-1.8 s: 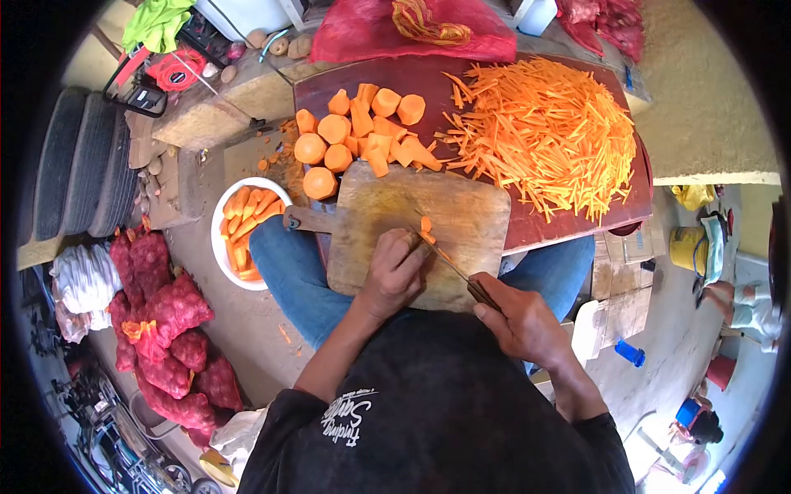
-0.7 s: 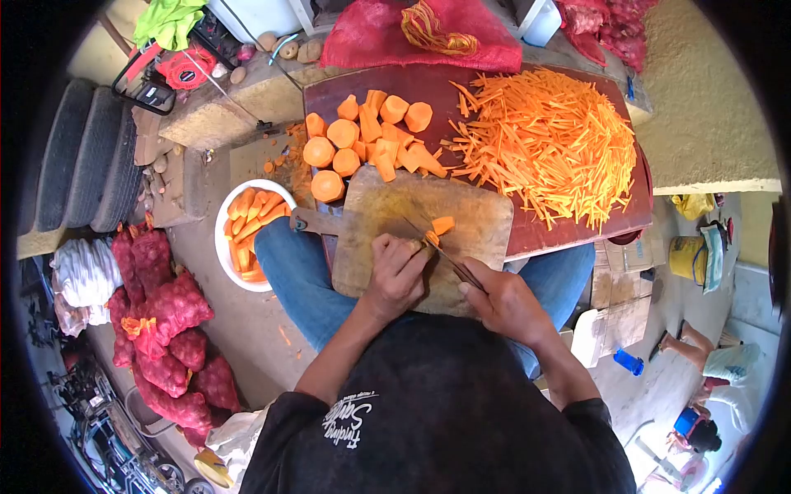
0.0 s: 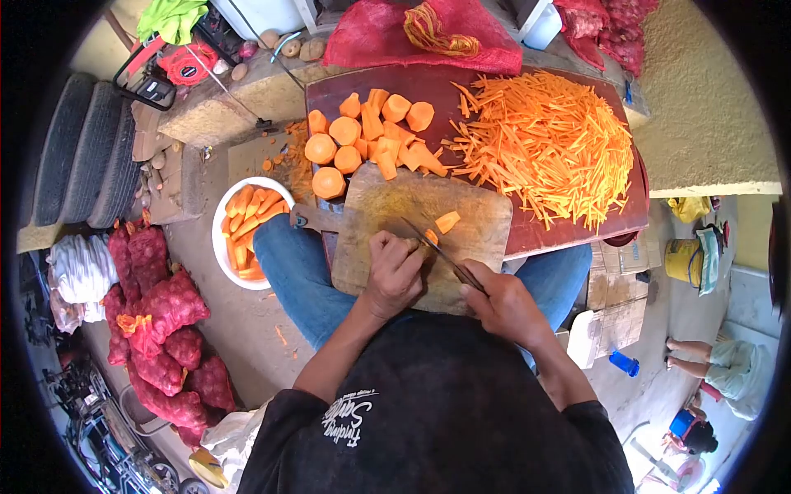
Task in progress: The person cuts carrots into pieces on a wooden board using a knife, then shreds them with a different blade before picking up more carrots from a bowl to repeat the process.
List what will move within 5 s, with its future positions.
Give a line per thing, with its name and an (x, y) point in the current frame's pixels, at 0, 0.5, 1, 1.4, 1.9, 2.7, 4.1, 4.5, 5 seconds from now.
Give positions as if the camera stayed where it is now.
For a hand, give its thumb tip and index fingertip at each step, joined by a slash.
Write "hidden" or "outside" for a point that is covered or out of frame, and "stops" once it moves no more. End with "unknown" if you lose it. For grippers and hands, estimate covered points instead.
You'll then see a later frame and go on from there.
cleaver with wooden handle: (445, 257) (442, 261) (485, 246) (460, 237) (454, 197) (465, 239) stops
small carrot piece: (429, 237) (431, 238) (443, 230) (426, 201) hidden hidden hidden hidden hidden
left hand: (417, 262)/(426, 250) (419, 263)/(425, 255) (438, 254)/(435, 230) (424, 227)/(429, 199) (390, 150)/(391, 122) (452, 148)/(451, 140) (425, 129)/(431, 95) (435, 144)/(446, 108) (430, 118)/(438, 91)
right hand: (462, 292)/(461, 266) (459, 294)/(456, 271) (503, 271)/(493, 259) (481, 246)/(471, 258) (469, 209)/(456, 213) (484, 251)/(468, 250) (484, 251)/(474, 260) stops

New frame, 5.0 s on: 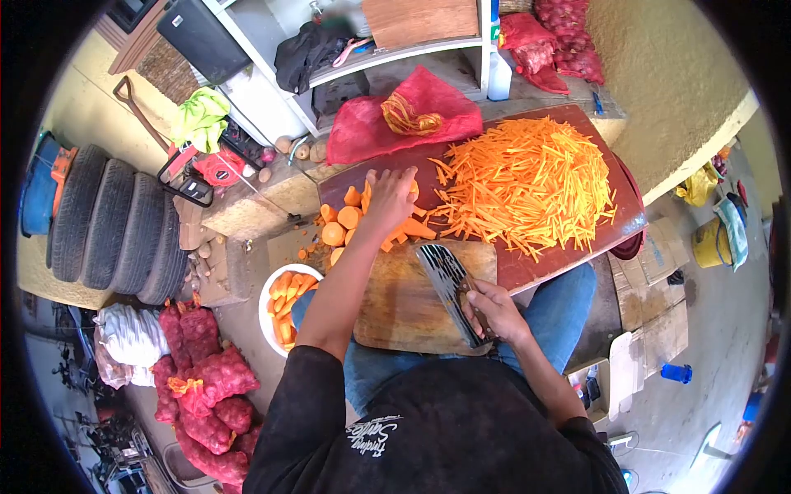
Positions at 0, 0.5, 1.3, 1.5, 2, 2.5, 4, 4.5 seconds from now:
cleaver with wooden handle: (451, 285) (451, 286) (452, 306) (444, 296) (448, 298) (435, 287) (432, 289) (438, 302)
thick carrot chunk: (412, 190) (428, 291) stops
left hand: (413, 193)/(413, 170) (433, 302)/(427, 285) (438, 307)/(435, 290) (439, 308)/(435, 290) (438, 309)/(432, 294) (436, 310)/(431, 296) stops
right hand: (468, 292)/(463, 301) (468, 290)/(458, 295) (475, 348)/(476, 325) (460, 325)/(459, 305) (472, 336)/(470, 313) (451, 313)/(447, 293) (448, 314)/(445, 293) (456, 330)/(451, 309)

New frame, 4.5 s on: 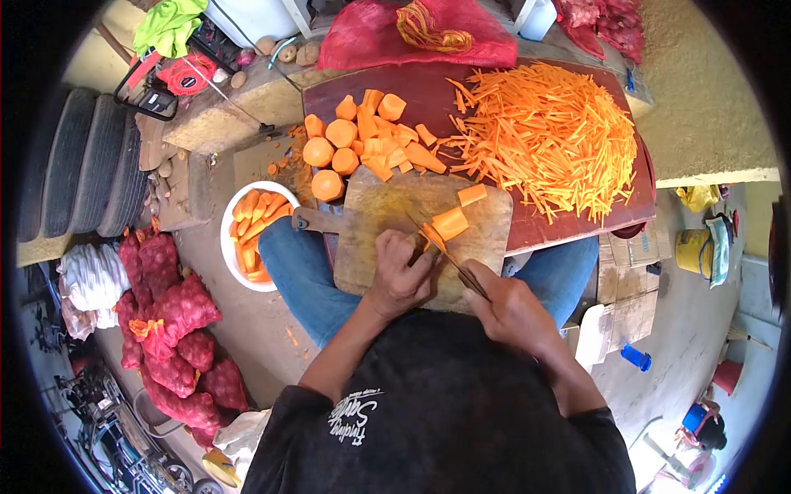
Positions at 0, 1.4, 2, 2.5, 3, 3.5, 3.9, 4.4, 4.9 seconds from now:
right hand: (467, 295)/(463, 268) (462, 295)/(461, 269) (472, 297)/(466, 264) (460, 284)/(459, 260) (459, 295)/(458, 272) (464, 301)/(462, 271) (450, 272)/(450, 254) (462, 296)/(461, 280) (452, 281)/(449, 256)

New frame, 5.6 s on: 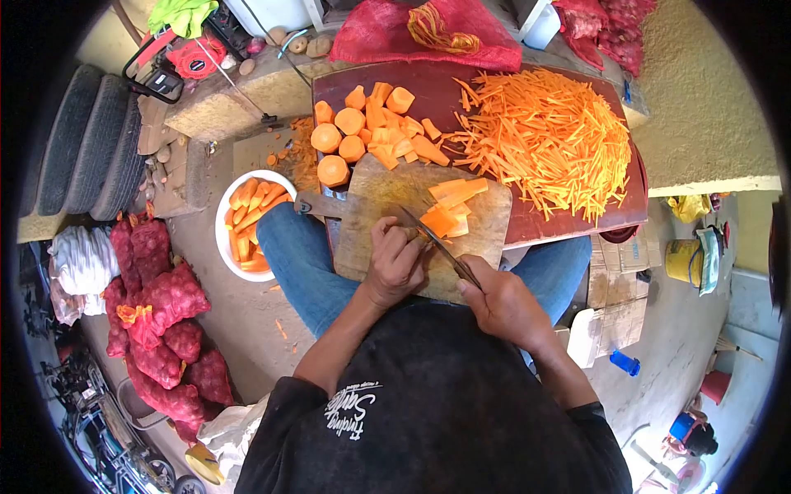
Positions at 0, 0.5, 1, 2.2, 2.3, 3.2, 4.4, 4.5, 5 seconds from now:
cleaver with wooden handle: (442, 249) (439, 241) (513, 229) (480, 179) (481, 187) (453, 212) (449, 211) stops
thick carrot chunk: (423, 240) (425, 236) (451, 212) (430, 140) (427, 135) hidden hidden hidden hidden
thick carrot chunk: (350, 120) (350, 120) (350, 120) (350, 120) (350, 120) (356, 118) (454, 130) (460, 142) (461, 144)
left hand: (425, 247)/(426, 241) (427, 246)/(425, 235) (455, 240)/(446, 195) (439, 174)/(430, 139) (432, 165)/(428, 133) (360, 130)/(361, 103) (450, 143)/(451, 127) (457, 157)/(459, 137) (431, 114)/(426, 99)
right hand: (460, 284)/(461, 262) (458, 272)/(456, 251) (527, 235)/(510, 241) (484, 182)/(477, 195) (491, 193)/(479, 199) (484, 220)/(459, 220) (476, 223)/(454, 220) stops

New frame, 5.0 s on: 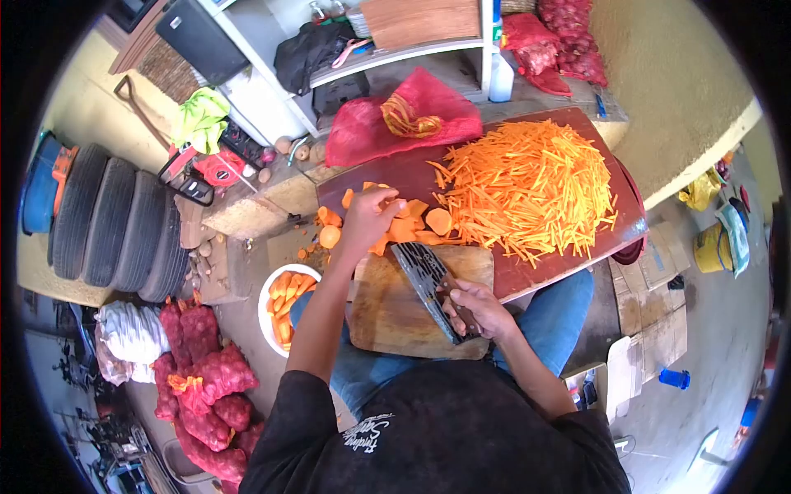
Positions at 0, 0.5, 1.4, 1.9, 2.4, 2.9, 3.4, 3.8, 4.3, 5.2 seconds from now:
tapered carrot chunk: (329, 217) (329, 217) (334, 218) (342, 210) (425, 187) (424, 202) stops
left hand: (404, 204)/(397, 192) (341, 240)/(327, 224) (351, 217)/(339, 215) (349, 214)/(338, 211) (425, 191)/(421, 178) (406, 201)/(404, 185) (293, 289)/(284, 276) (301, 336)/(290, 332) (295, 328)/(282, 320) (301, 337)/(290, 327)
right hand: (452, 289)/(438, 290) (453, 287)/(439, 291) (452, 288)/(439, 289) (452, 288)/(439, 289) (453, 287)/(439, 289) (453, 289)/(440, 289) (453, 290)/(438, 291) (459, 283)/(443, 287) (462, 277)/(446, 285) (462, 276)/(448, 284)

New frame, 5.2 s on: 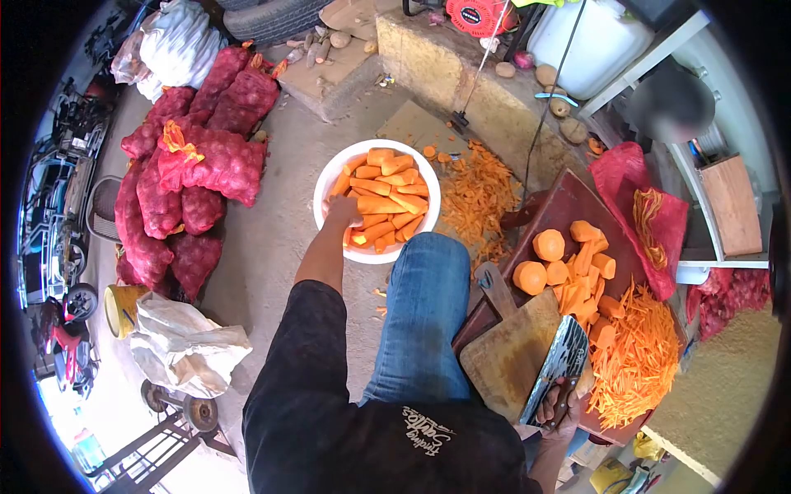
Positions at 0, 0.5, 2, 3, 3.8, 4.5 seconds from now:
cleaver with wooden handle: (559, 364) (559, 367) (551, 410) (588, 413) (575, 415) (574, 415)
long peeled carrot: (351, 230) (342, 203) (545, 381) (607, 292) (575, 234) (593, 228)
carrot tip piece: hidden hidden (565, 385) (561, 402) stops
left hand: (355, 227)/(351, 203) (354, 211)/(340, 196) (530, 393)/(544, 380) (602, 303)/(617, 289) (577, 247)/(581, 223) (593, 236)/(599, 225)
right hand: (578, 392)/(560, 380) (577, 393)/(560, 379) (532, 442)/(550, 425) (567, 437)/(574, 426) (554, 439)/(566, 427) (553, 440)/(565, 426)

